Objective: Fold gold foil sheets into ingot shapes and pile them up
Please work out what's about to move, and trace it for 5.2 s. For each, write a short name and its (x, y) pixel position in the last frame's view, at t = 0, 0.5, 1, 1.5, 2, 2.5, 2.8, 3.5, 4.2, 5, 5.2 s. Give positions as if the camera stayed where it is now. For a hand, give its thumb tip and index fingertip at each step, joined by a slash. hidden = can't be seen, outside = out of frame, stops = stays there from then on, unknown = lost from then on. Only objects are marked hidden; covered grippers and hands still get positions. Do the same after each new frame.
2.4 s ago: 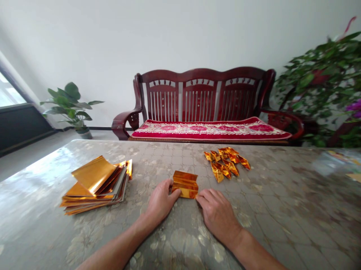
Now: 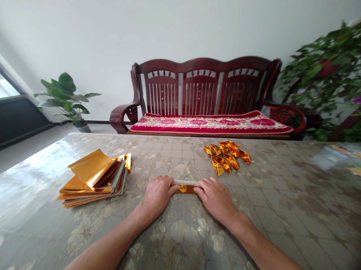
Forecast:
partly folded gold foil sheet: (186, 187) (186, 187) (187, 187) (188, 188) (186, 187) (187, 188) (189, 186) (194, 182) (185, 200) stops
left hand: (178, 185)/(172, 190) (179, 185)/(171, 190) (179, 185)/(171, 189) (184, 193)/(184, 193) (176, 202)/(180, 197) (181, 192)/(180, 190) (182, 190)/(181, 192) (189, 186)/(192, 188) (175, 189)/(185, 190) (180, 209)/(184, 205) (183, 210)/(181, 213)
right hand: (196, 188)/(199, 191) (198, 186)/(201, 192) (196, 187)/(202, 192) (194, 188)/(196, 188) (196, 195)/(193, 195) (195, 190)/(195, 191) (194, 189)/(195, 191) (200, 185)/(200, 170) (195, 197)/(188, 198) (188, 203)/(185, 202) (189, 202)/(185, 201)

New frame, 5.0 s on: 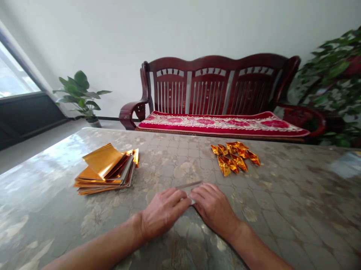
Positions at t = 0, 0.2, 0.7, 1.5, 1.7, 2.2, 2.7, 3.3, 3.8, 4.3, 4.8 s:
left hand: (185, 205)/(189, 202) (187, 207)/(186, 209) (183, 195)/(182, 202) (179, 194)/(175, 199) (179, 194)/(175, 198) (180, 192)/(175, 198) (178, 192)/(174, 188) (177, 192)/(181, 188) (182, 197)/(184, 196) (177, 200)/(183, 196) (177, 202)/(182, 200)
right hand: (193, 200)/(190, 199) (194, 200)/(190, 198) (202, 188)/(198, 191) (202, 188)/(203, 192) (201, 188)/(204, 192) (203, 188)/(205, 193) (203, 187)/(205, 187) (196, 198)/(190, 197) (192, 200)/(189, 199) (193, 200)/(189, 198) (194, 199)/(192, 200)

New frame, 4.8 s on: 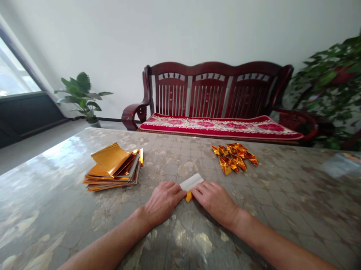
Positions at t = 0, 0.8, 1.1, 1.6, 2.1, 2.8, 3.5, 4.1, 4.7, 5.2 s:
left hand: (182, 198)/(186, 197) (186, 197)/(182, 199) (185, 195)/(180, 199) (184, 194)/(179, 199) (181, 193)/(179, 198) (182, 192)/(178, 196) (177, 194)/(180, 196) (181, 191)/(177, 198) (181, 189)/(178, 195) (181, 188)/(178, 194)
right hand: (198, 196)/(196, 197) (194, 195)/(194, 196) (189, 194)/(193, 197) (191, 191)/(193, 197) (191, 190)/(193, 195) (192, 187)/(194, 193) stops

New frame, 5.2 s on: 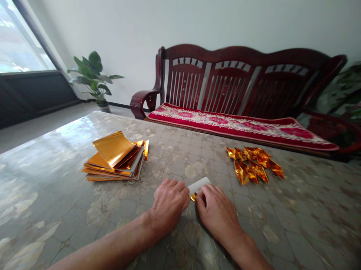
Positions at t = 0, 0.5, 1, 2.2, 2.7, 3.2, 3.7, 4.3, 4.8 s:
partly folded gold foil sheet: (195, 191) (194, 191) (196, 189) (200, 192) (196, 195) (203, 199) (203, 199) (202, 198) (202, 202)
left hand: (187, 193)/(183, 199) (187, 192)/(183, 198) (194, 198)/(191, 199) (190, 208)/(195, 204) (189, 220)/(194, 220) (206, 213)/(204, 212) (203, 212)/(207, 206) (202, 210)/(208, 203) (206, 212)/(205, 201)
right hand: (200, 193)/(201, 201) (201, 193)/(201, 200) (202, 194)/(201, 194) (212, 193)/(211, 187) (212, 190)/(215, 191) (211, 190)/(211, 189) (213, 187)/(211, 188) (209, 188)/(206, 184) (208, 188)/(206, 191)

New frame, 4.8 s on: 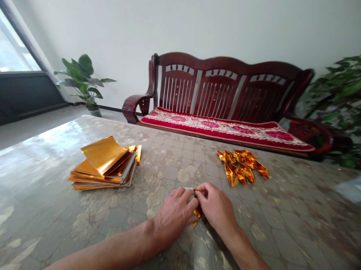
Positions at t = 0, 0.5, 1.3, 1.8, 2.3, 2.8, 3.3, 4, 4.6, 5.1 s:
left hand: (199, 215)/(198, 205) (201, 220)/(193, 200) (199, 216)/(188, 199) (196, 217)/(188, 198) (197, 217)/(188, 198) (195, 215)/(187, 197) (197, 216)/(191, 192) (199, 217)/(192, 193) (199, 217)/(192, 195) (199, 217)/(193, 197)
right hand: (200, 191)/(198, 194) (199, 192)/(195, 194) (196, 194)/(193, 195) (196, 196)/(192, 197) (195, 197)/(191, 198) (195, 198)/(190, 197) (195, 199)/(189, 196) (196, 199)/(191, 198) (199, 200)/(192, 200) (203, 205)/(196, 208)

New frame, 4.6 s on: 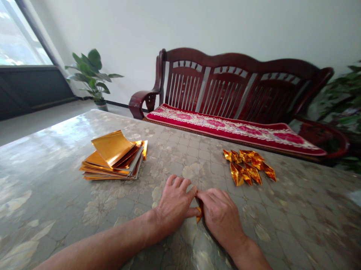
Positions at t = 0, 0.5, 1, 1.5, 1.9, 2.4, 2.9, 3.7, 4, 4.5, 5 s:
partly folded gold foil sheet: (197, 204) (199, 205) (200, 206) (200, 205) (199, 204) (199, 204) (196, 199) (195, 194) stops
left hand: (203, 213)/(196, 191) (203, 213)/(198, 194) (201, 214)/(199, 194) (198, 210)/(199, 196) (199, 211)/(200, 197) (197, 207)/(199, 201) (197, 214)/(199, 208) (189, 196)/(189, 199) (188, 204)/(194, 202) (195, 222)/(201, 202) (193, 216)/(200, 207)
right hand: (204, 197)/(196, 196) (208, 202)/(201, 204) (222, 213)/(208, 211) (203, 206)/(201, 203) (205, 204)/(202, 201) (209, 207)/(202, 207) (212, 213)/(198, 207) (208, 212)/(195, 205) (208, 212)/(196, 206) (205, 198)/(204, 198) (207, 194)/(205, 188)

